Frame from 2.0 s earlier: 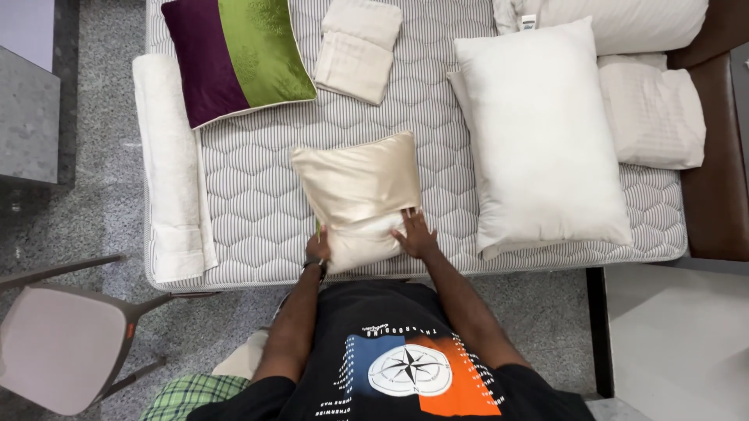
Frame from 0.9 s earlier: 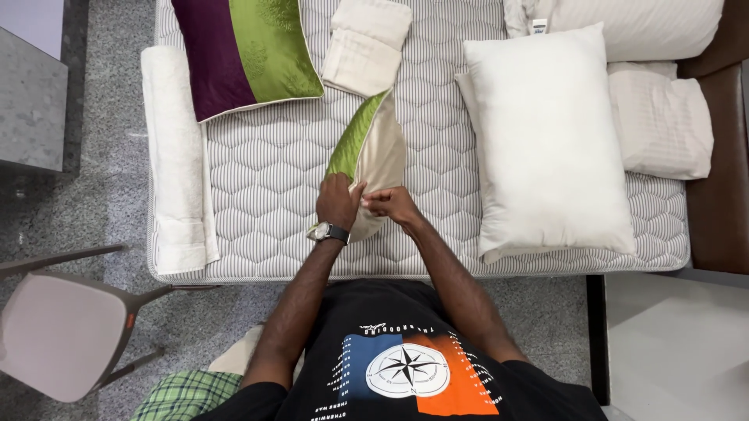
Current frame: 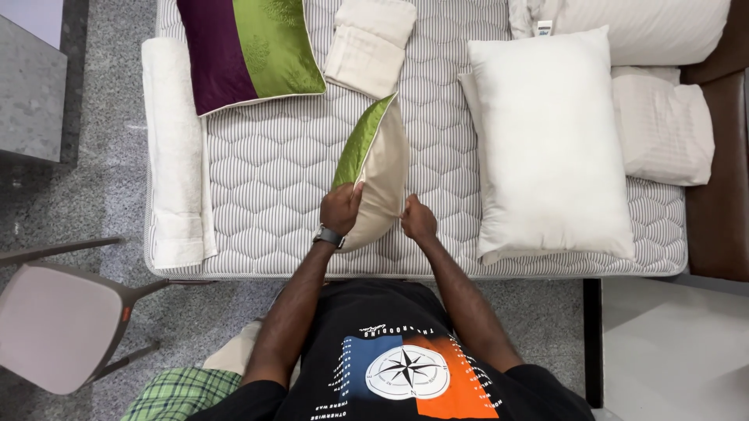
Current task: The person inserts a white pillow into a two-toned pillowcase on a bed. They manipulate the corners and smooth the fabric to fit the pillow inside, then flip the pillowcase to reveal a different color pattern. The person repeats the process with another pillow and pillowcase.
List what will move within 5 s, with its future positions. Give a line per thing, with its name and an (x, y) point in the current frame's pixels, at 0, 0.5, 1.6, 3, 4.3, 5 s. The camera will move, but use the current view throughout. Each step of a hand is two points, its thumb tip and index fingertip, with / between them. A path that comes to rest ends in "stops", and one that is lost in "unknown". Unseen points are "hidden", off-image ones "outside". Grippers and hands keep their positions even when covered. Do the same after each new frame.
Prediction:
green and red cushion cover: (372, 166) (350, 181) (354, 184) (296, 221) (266, 223) (274, 204)
purple and green cushion cover: (248, 50) (248, 50) (248, 50) (248, 50) (393, 158) (424, 183)
left hand: (361, 185)/(354, 198) (297, 168)/(320, 168) (359, 226)/(343, 181) (245, 173)/(228, 161) (368, 201)/(358, 189) (277, 239)/(289, 236)
right hand: (404, 214)/(407, 209) (425, 189)/(417, 198) (355, 211)/(377, 177) (353, 152)/(358, 155) (419, 211)/(447, 184) (409, 237)/(420, 218)

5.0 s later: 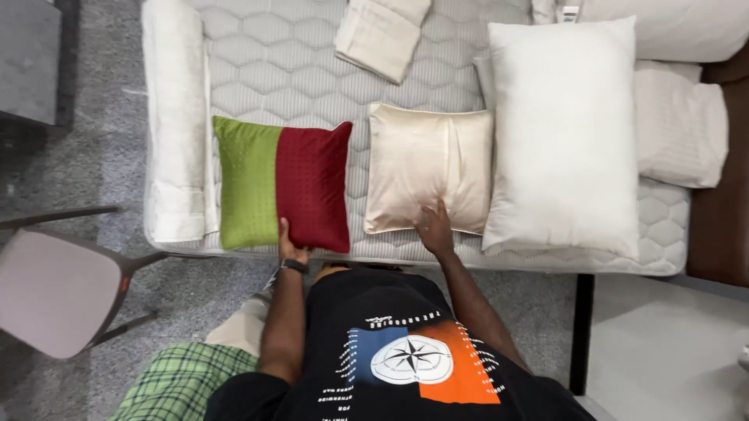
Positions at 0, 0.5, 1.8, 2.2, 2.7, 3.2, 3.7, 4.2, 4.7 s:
green and red cushion cover: (283, 184) (263, 88) stops
purple and green cushion cover: (428, 170) (429, 175) (416, 192) (371, 219) (375, 213) (403, 163) (399, 175) (411, 177) (400, 173)
left hand: (283, 218)/(294, 215) (269, 150)/(270, 159) (414, 181)/(430, 159) (344, 218)/(358, 190) (358, 216)/(363, 181) (413, 219)/(409, 174) (396, 181)/(398, 177) (421, 202)/(411, 180) (403, 177)/(398, 176)
right hand: (412, 221)/(423, 204) (425, 222)/(444, 202) (440, 217)/(440, 206) (405, 250)/(396, 240) (396, 229)/(391, 191) (409, 193)/(413, 177) (419, 216)/(423, 168) (443, 171)/(443, 168) (421, 190)/(429, 184)

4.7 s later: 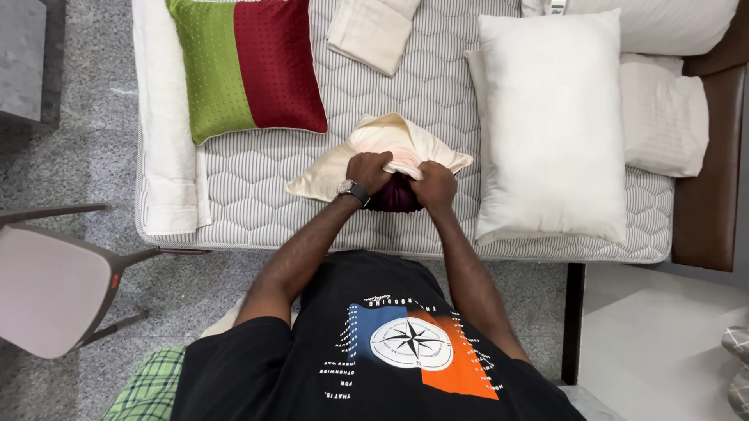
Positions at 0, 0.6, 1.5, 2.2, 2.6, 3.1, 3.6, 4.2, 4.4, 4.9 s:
purple and green cushion cover: (389, 161) (423, 172) (395, 188) (398, 192) (397, 192) (398, 157) (403, 176) (393, 156) (375, 157) (399, 151)
left hand: (392, 166)/(387, 164) (348, 241)/(368, 199) (384, 180)/(385, 182) (381, 200)/(371, 174) (385, 198)/(378, 180) (377, 185)/(368, 182) (371, 182)/(364, 174) (366, 187)/(371, 179) (360, 174)/(364, 173) (370, 184)/(378, 173)
right hand: (410, 178)/(418, 172) (481, 166)/(477, 146) (385, 213)/(391, 174) (395, 196)/(406, 167) (401, 192)/(409, 167) (392, 181)/(392, 177) (382, 185)/(388, 161) (392, 175)/(383, 151) (392, 207)/(385, 163) (400, 175)/(397, 165)

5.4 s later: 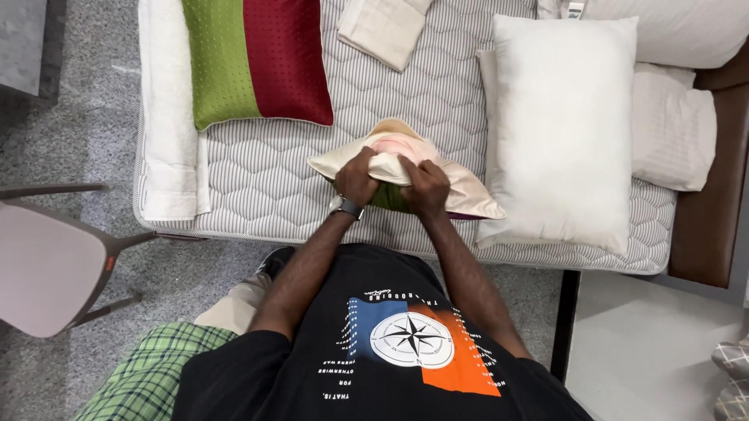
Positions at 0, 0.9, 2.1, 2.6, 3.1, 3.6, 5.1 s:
purple and green cushion cover: (400, 175) (378, 186) (365, 190) (365, 191) (355, 188) (361, 201) (417, 181)
white cushion insert with pink patch: (398, 147) (367, 149) (374, 153) (376, 156) (370, 153) (375, 140) (406, 113)
left hand: (378, 169)/(375, 152) (342, 154)/(350, 132) (360, 158)/(361, 144) (372, 139)/(367, 140) (346, 114)/(342, 119) (357, 147)/(338, 134) (340, 90)/(343, 106)
right hand: (410, 176)/(403, 154) (418, 210)/(400, 158) (391, 164)/(401, 160) (395, 180)/(399, 170) (391, 202)/(391, 197) (413, 182)/(412, 167) (415, 206)/(415, 206)

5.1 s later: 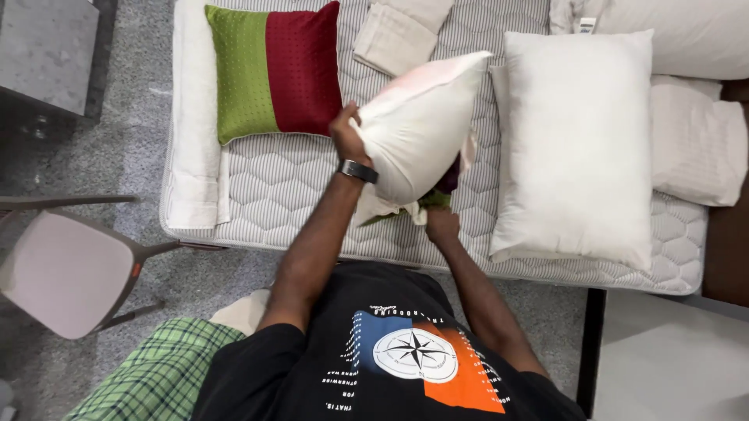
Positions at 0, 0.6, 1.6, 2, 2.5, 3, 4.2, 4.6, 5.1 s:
green and red cushion cover: (275, 74) (275, 74) (275, 74) (275, 74) (275, 74) (276, 71) (454, 192) (455, 187) (463, 145)
purple and green cushion cover: (431, 193) (435, 168) (458, 228) stops
white cushion insert with pink patch: (415, 126) (391, 108) (337, 184) (302, 195) (301, 201) (300, 196) (304, 181) (291, 71) (307, 11)
left hand: (351, 106)/(354, 121) (355, 109)/(367, 97) (236, 103)/(244, 134) (274, 170)/(233, 149) (262, 144)/(244, 139) (269, 102)/(274, 113) (288, 211)/(300, 219) (267, 114)/(263, 113) (356, 113)/(353, 116)
right hand: (427, 218)/(427, 217) (389, 207)/(386, 194) (390, 202)/(392, 183) (369, 203)/(380, 191) (376, 224)/(385, 218) (340, 259)/(355, 208) (474, 223)/(484, 216) (477, 218)/(482, 213) (475, 190)/(469, 206)

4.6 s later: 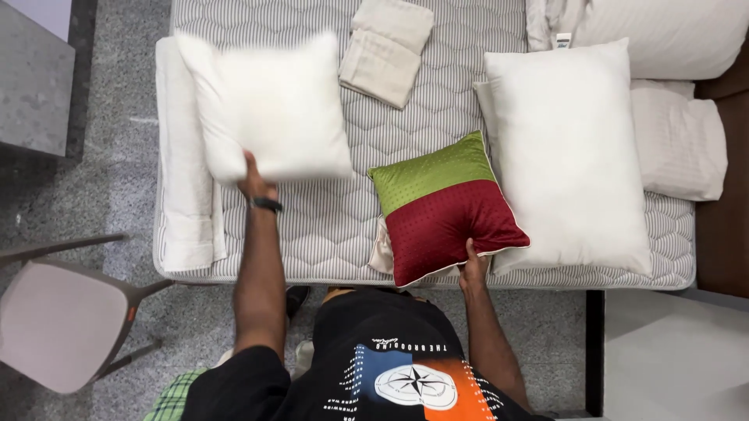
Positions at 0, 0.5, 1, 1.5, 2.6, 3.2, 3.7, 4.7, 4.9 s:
green and red cushion cover: (445, 210) (450, 174) (383, 192) (381, 191) (379, 195) (382, 187) (379, 258) (387, 242) (383, 237)
white cushion insert with pink patch: (269, 111) (280, 61) stops
small white cushion insert: hidden hidden hidden hidden hidden hidden (388, 207) (390, 188) (386, 180)
left hand: (248, 151)/(245, 148) (339, 142)/(337, 144) (364, 212)/(350, 206) (355, 214)/(336, 200) (327, 183)/(328, 175) (404, 260)/(388, 228) (365, 276)/(357, 223) (340, 187)/(340, 189) (340, 188)/(340, 188)
right hand: (469, 238)/(474, 231) (464, 213)/(460, 230) (391, 244)/(393, 221) (386, 226)/(389, 214) (447, 170)/(446, 167) (376, 238)/(407, 190) (419, 219)/(417, 214) (390, 247)/(398, 220) (391, 233)/(407, 197)

